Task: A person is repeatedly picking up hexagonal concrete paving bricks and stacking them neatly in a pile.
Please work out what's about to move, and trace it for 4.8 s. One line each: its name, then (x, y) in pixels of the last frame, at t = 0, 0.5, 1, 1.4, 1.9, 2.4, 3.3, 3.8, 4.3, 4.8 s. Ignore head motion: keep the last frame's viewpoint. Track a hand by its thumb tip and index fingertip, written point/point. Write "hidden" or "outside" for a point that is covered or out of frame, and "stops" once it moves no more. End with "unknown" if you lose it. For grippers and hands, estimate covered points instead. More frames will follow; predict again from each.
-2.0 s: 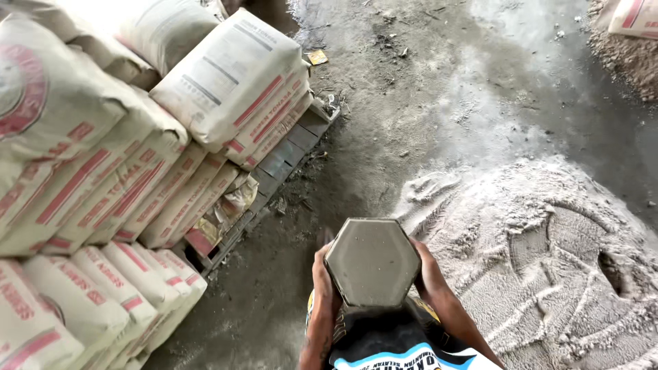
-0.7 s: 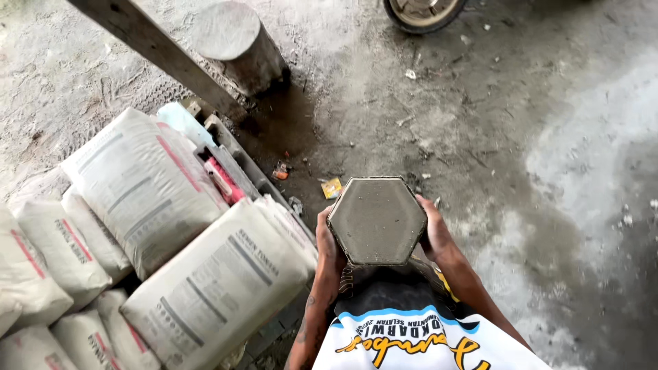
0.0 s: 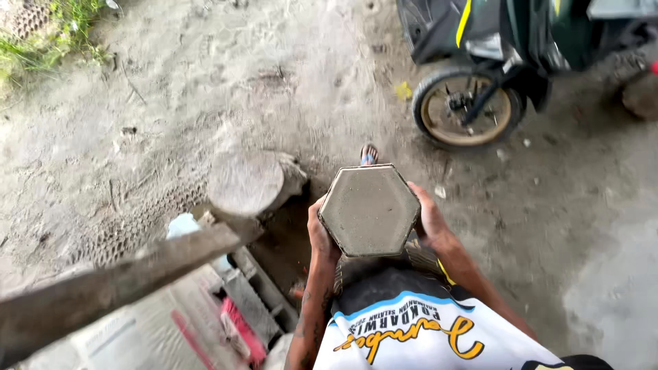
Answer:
gray hexagonal concrete paving brick: (369, 211) outside outside outside outside outside outside outside outside outside
left hand: (325, 197)/(332, 194) outside outside outside outside outside outside outside outside outside
right hand: (407, 186)/(392, 189) outside outside outside outside outside outside outside outside outside

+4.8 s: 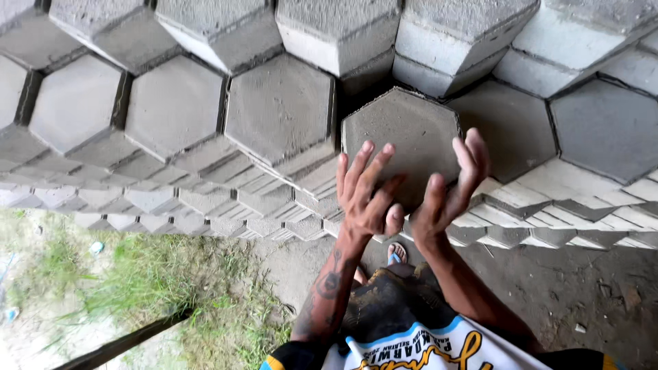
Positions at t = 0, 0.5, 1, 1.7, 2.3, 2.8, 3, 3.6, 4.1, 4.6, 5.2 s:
gray hexagonal concrete paving brick: (401, 147) (398, 112) (405, 117) (405, 117) hidden hidden hidden hidden hidden hidden hidden
left hand: (400, 213)/(406, 179) (390, 173)/(399, 147) (392, 190)/(396, 171) (394, 295)/(402, 297) outside outside outside outside outside outside unknown
right hand: (436, 177)/(457, 141) (428, 140)/(426, 133) (437, 172)/(442, 151) (415, 303)/(407, 295) outside outside outside outside outside outside unknown

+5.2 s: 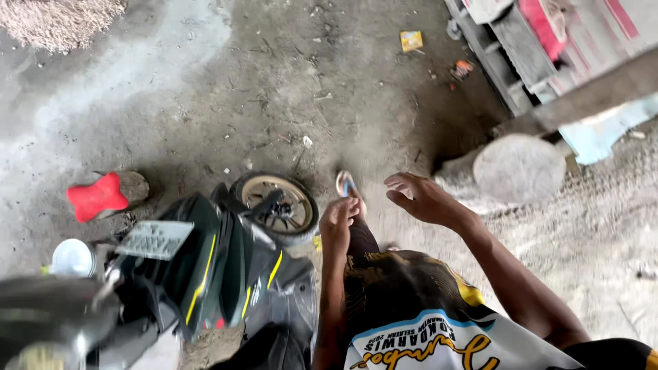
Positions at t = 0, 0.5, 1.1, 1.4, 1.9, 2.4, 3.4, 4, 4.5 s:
left hand: (349, 204)/(356, 200) outside outside outside outside outside outside outside outside
right hand: (387, 195)/(385, 186) outside outside outside outside outside outside outside outside

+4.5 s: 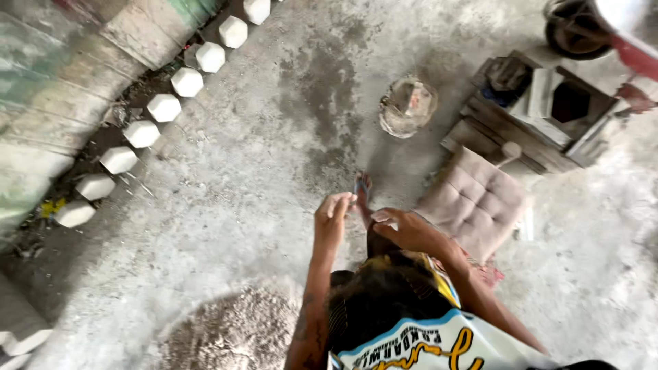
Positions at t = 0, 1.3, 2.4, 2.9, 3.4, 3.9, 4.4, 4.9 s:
gray hexagonal concrete paving brick: hidden outside outside outside outside outside outside (314, 124)
left hand: (348, 197)/(353, 195) outside outside outside outside outside outside (357, 132)/(357, 132)
right hand: (374, 227)/(372, 216) outside outside outside outside outside outside (282, 152)/(291, 158)

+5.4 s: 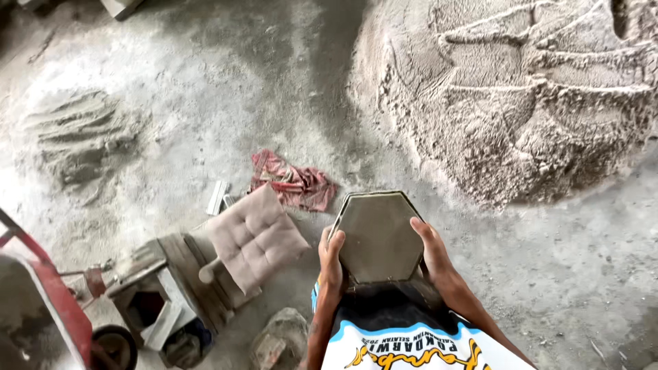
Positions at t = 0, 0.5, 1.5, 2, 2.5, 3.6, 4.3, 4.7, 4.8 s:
gray hexagonal concrete paving brick: (378, 237) (364, 27) outside outside outside outside outside outside outside
left hand: (346, 234)/(349, 230) outside/(322, 29) outside outside outside outside outside outside outside
right hand: (418, 222)/(415, 220) (400, 4)/(404, 40) outside outside outside outside outside outside outside

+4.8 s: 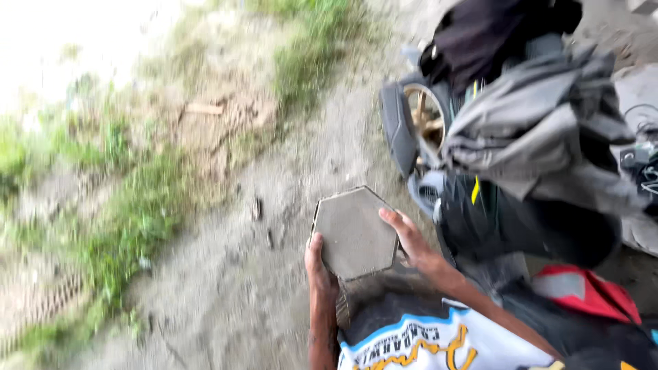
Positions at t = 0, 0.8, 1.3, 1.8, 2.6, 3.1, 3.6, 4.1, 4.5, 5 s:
gray hexagonal concrete paving brick: (354, 233) outside outside outside outside outside outside outside outside outside
left hand: (318, 236)/(323, 235) outside outside outside outside outside outside outside outside outside
right hand: (383, 211)/(394, 213) outside outside outside outside outside outside outside outside outside

